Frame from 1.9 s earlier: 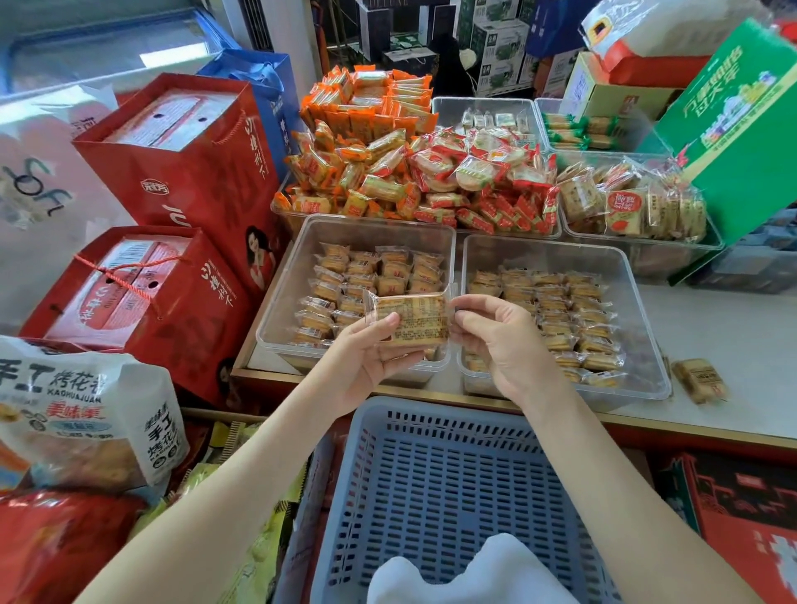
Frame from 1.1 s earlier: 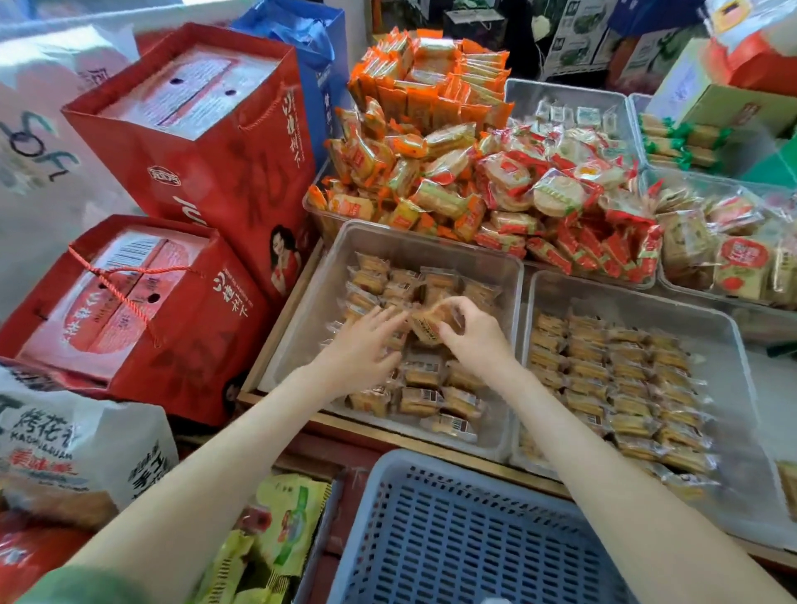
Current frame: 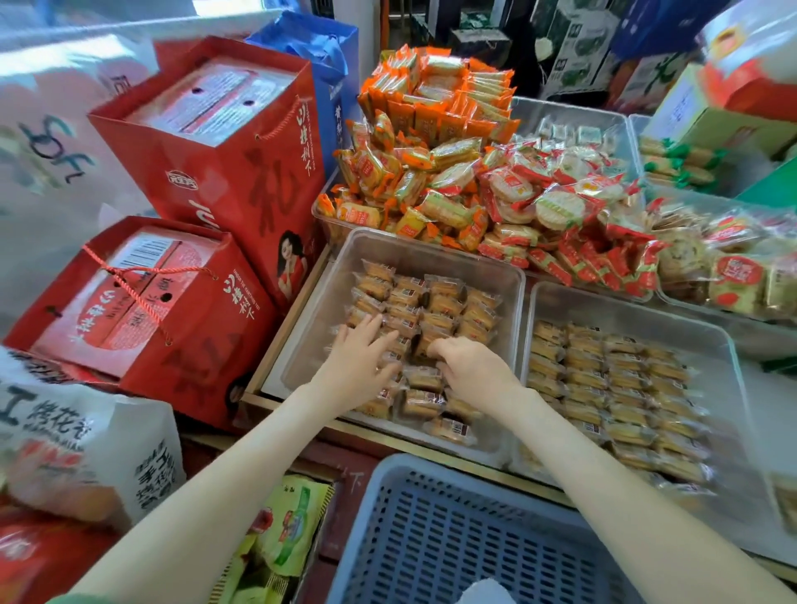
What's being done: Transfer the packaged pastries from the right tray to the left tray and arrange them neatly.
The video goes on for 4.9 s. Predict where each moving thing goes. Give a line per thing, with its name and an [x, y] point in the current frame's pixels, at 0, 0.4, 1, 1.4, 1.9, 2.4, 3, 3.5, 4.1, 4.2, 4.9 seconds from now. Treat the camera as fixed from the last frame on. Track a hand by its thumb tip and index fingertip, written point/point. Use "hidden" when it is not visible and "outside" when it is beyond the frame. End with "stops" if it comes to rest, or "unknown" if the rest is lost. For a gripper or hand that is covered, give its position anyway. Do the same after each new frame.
wrapped golden pastry: [425, 377] [426, 377] [506, 414] [550, 497] [566, 494] [581, 521] [574, 479] [598, 474] [538, 457] [527, 458] [491, 433]
left hand: [398, 358]/[398, 322] [384, 408]/[372, 390] [465, 398]/[472, 392] [490, 470]/[488, 477] [494, 464]/[490, 479] [518, 469]/[524, 504] [520, 487]/[515, 461] [524, 493]/[519, 415] [516, 474]/[526, 431] [506, 474]/[518, 427] [466, 441]/[478, 410]
right hand: [444, 359]/[428, 344] [433, 369]/[421, 362] [546, 406]/[538, 382] [596, 488]/[586, 482] [628, 481]/[639, 489] [633, 482]/[635, 504] [645, 462]/[625, 474] [610, 495]/[612, 455] [600, 448]/[580, 422] [585, 453]/[565, 434] [535, 453]/[547, 422]

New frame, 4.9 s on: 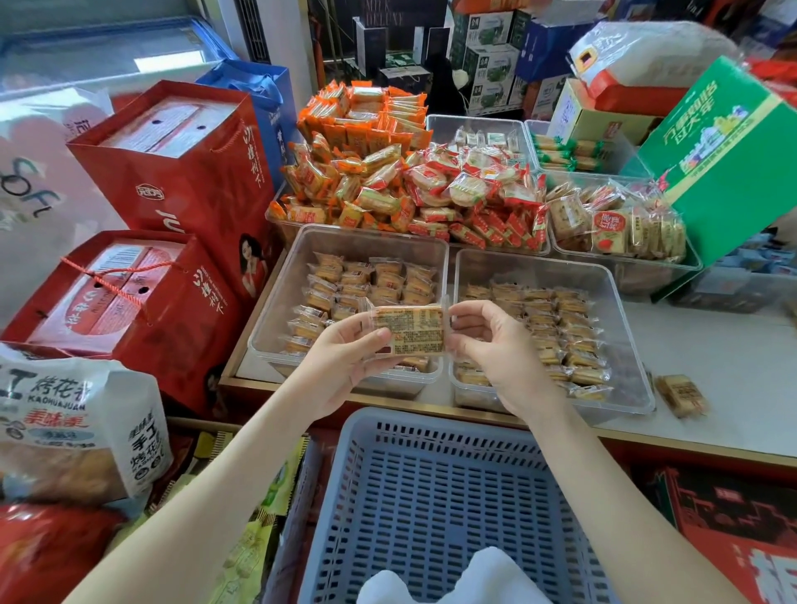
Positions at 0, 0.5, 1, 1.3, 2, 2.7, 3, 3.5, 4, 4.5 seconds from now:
wrapped golden pastry: [410, 330] [388, 280] [376, 321] stops
wrapped golden pastry: hidden [376, 361] [376, 361] [372, 361] [416, 326] [491, 370] [542, 381] [705, 396] [664, 391] [668, 394]
left hand: [389, 332]/[400, 319] [362, 313]/[378, 273] [355, 359]/[352, 308] [355, 360]/[353, 308] [382, 318]/[387, 311] [455, 345]/[465, 346] [559, 389]/[538, 378] [631, 391]/[615, 359] [653, 402]/[612, 381] [487, 364]/[476, 357]
right hand: [443, 340]/[446, 314] [363, 296]/[367, 282] [382, 329]/[383, 310] [358, 355]/[357, 330] [433, 315]/[426, 297] [506, 387]/[510, 360] [554, 393]/[550, 368] [729, 408]/[743, 392] [670, 400]/[699, 395] [537, 350]/[541, 321]

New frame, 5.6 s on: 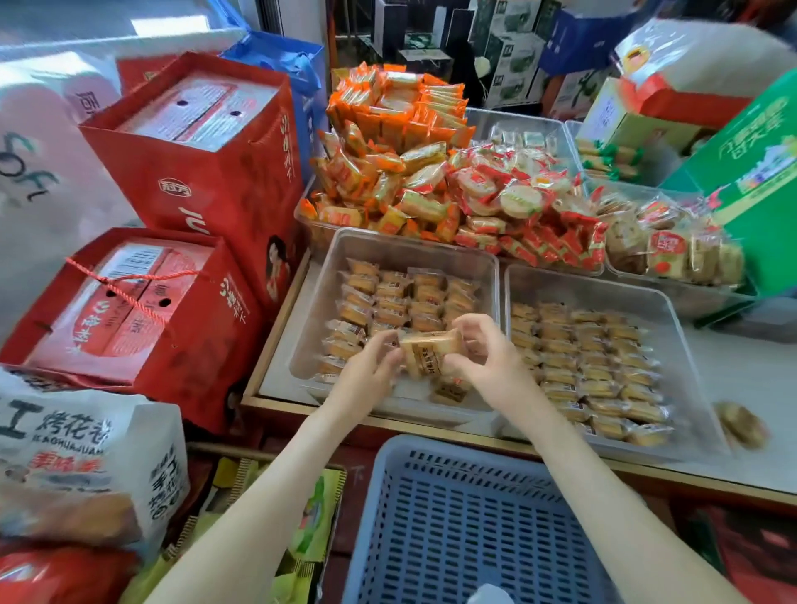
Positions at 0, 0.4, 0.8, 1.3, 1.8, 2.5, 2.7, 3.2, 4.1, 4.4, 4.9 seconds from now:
wrapped golden pastry: [431, 352] [444, 357] [444, 366] [432, 349] [417, 365] [413, 362] [438, 355] [420, 355] [423, 362] hidden hidden
wrapped golden pastry: [450, 390] [450, 390] [450, 390] [450, 390] [450, 390] [450, 390] [450, 390] [450, 390] [455, 378] [459, 357] [469, 398]
left hand: [399, 348]/[403, 336] [409, 356]/[414, 363] [399, 365]/[391, 372] [439, 365]/[433, 343] [394, 376]/[398, 356] [400, 373]/[402, 359] [412, 349]/[433, 349] [388, 376]/[392, 321] [400, 348]/[391, 329] [418, 343]/[434, 345] [426, 385]/[430, 377]
right hand: [445, 354]/[449, 324] [480, 345]/[473, 343] [489, 350]/[475, 356] [443, 354]/[441, 370] [454, 349]/[444, 330] [413, 376]/[427, 336] [403, 375]/[426, 334] [424, 366]/[418, 339] [458, 366]/[454, 354] [480, 352]/[495, 352] [490, 377]/[495, 377]

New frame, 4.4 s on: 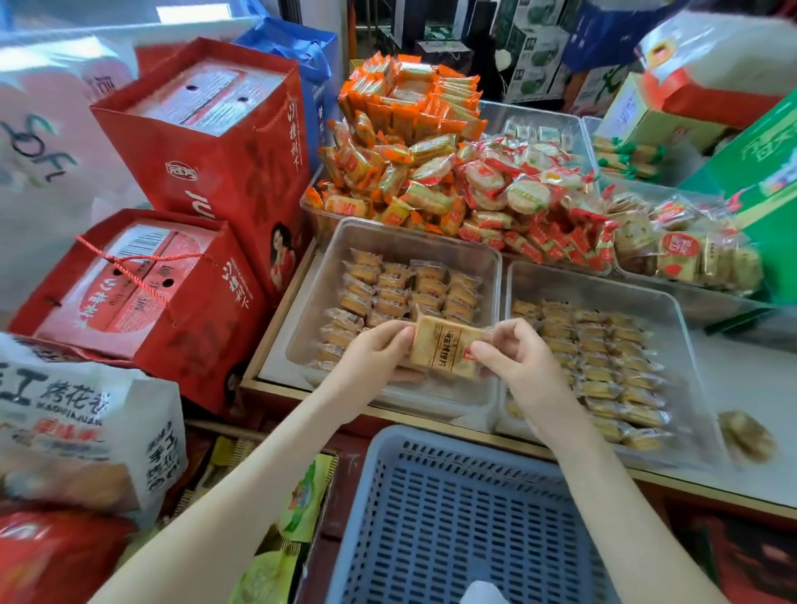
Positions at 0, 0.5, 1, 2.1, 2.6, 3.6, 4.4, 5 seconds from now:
wrapped golden pastry: [447, 347] [456, 397] [455, 433] [488, 467] [519, 442] [450, 418] [432, 375] [442, 336]
left hand: [410, 333]/[427, 336] [415, 375]/[420, 368] [398, 392]/[416, 395] [396, 386]/[408, 400] [444, 391]/[440, 363] [414, 377]/[424, 357] [399, 364]/[409, 353] [416, 344]/[419, 340]
right hand: [472, 345]/[486, 345] [480, 370]/[484, 370] [478, 386]/[486, 394] [503, 377]/[518, 389] [522, 365]/[521, 374] [466, 360]/[459, 353] [445, 359]/[438, 346] [427, 352]/[432, 335]

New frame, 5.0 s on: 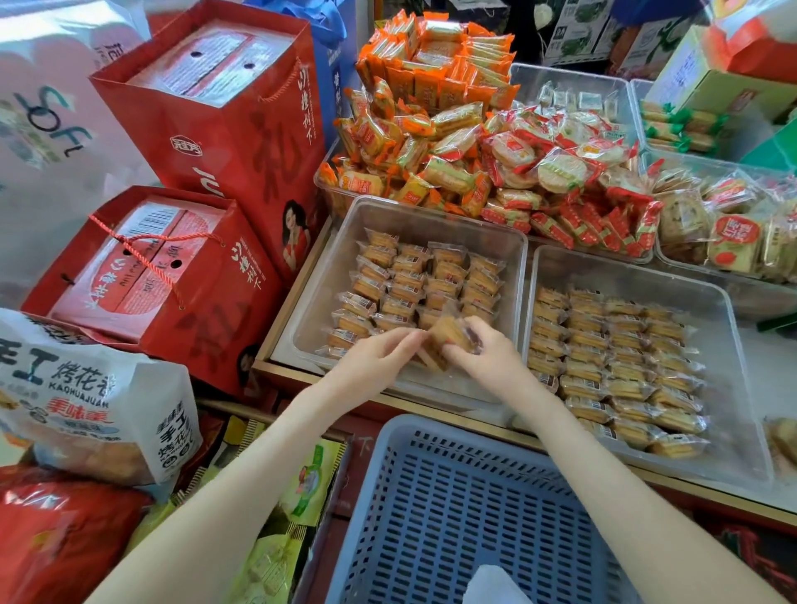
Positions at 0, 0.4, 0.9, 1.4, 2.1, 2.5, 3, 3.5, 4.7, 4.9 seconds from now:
wrapped golden pastry: [448, 339] [425, 353] [433, 350] stops
wrapped golden pastry: hidden [473, 335] [470, 337] [480, 334] [502, 354] [496, 361] [518, 373] [554, 374] [469, 370] [469, 356]
left hand: [426, 337]/[431, 330] [411, 358]/[411, 328] [407, 359]/[410, 336] [408, 349]/[402, 311] [455, 351]/[464, 343] [434, 345]/[445, 351] [464, 391]/[464, 383] [476, 367]/[473, 352] [436, 361]/[443, 337] [438, 350]/[440, 326]
right hand: [439, 344]/[445, 326] [420, 372]/[432, 333] [471, 351]/[467, 306] [479, 334]/[486, 326] [550, 334]/[520, 325] [542, 362]/[529, 348] [565, 384]/[558, 373] [605, 374]/[596, 374] [518, 361]/[512, 347] [483, 368]/[495, 316]

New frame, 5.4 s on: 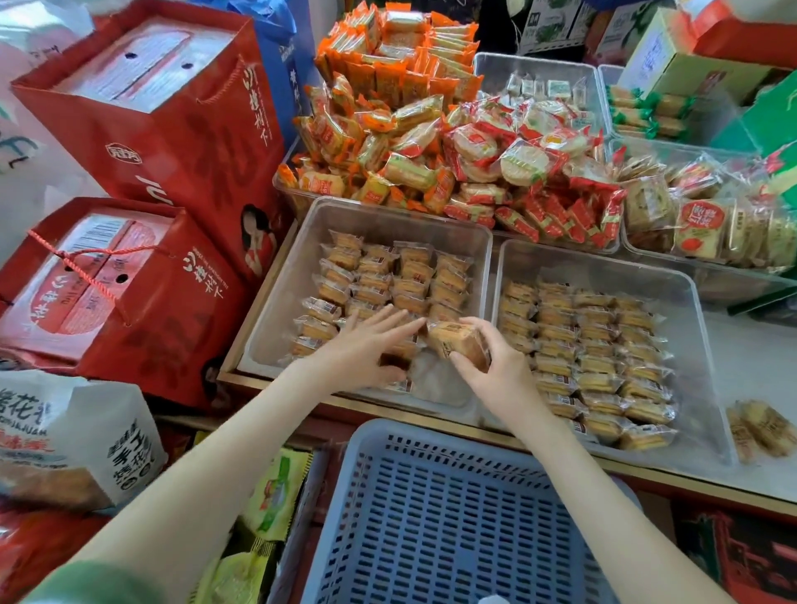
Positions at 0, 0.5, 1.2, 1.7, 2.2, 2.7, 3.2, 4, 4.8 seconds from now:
wrapped golden pastry: [458, 342] [410, 370] [393, 382] [394, 380] [394, 380] [394, 380] [394, 380] hidden hidden
wrapped golden pastry: [448, 296] [448, 296] [448, 296] [448, 296] [448, 296] [438, 294] [449, 347] [484, 411] [481, 388]
left hand: [404, 371]/[425, 313] [398, 353]/[422, 320] [395, 374]/[407, 310] [393, 377]/[406, 307] [391, 378]/[407, 307] [404, 365]/[408, 302] [430, 343]/[415, 334] [426, 408]/[428, 414] [521, 435]/[477, 373]
right hand: [450, 354]/[456, 318] [414, 377]/[402, 349] [393, 387]/[393, 335] [402, 333]/[424, 290] [420, 334]/[433, 291] [442, 317]/[436, 296] [486, 342]/[489, 328] [534, 397]/[541, 391] [531, 449]/[487, 438]

